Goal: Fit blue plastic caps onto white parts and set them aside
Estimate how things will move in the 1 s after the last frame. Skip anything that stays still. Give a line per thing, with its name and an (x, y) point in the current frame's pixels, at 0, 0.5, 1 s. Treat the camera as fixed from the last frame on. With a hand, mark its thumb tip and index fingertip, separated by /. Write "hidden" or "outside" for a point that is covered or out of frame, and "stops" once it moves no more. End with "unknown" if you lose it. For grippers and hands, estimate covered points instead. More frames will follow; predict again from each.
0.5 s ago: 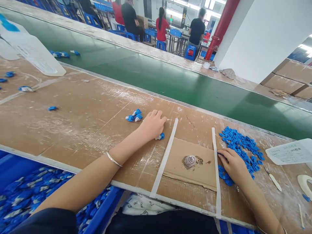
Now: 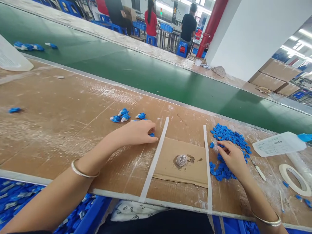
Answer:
blue and white plastic part: (152, 135) (163, 132) (170, 136)
small blue plastic cap: (213, 145) (200, 151) (182, 160)
left hand: (155, 137)/(150, 136) (168, 137)/(165, 132) (174, 132)/(174, 132)
right hand: (218, 146)/(215, 143) (211, 147)/(210, 148) (185, 163)/(177, 154)

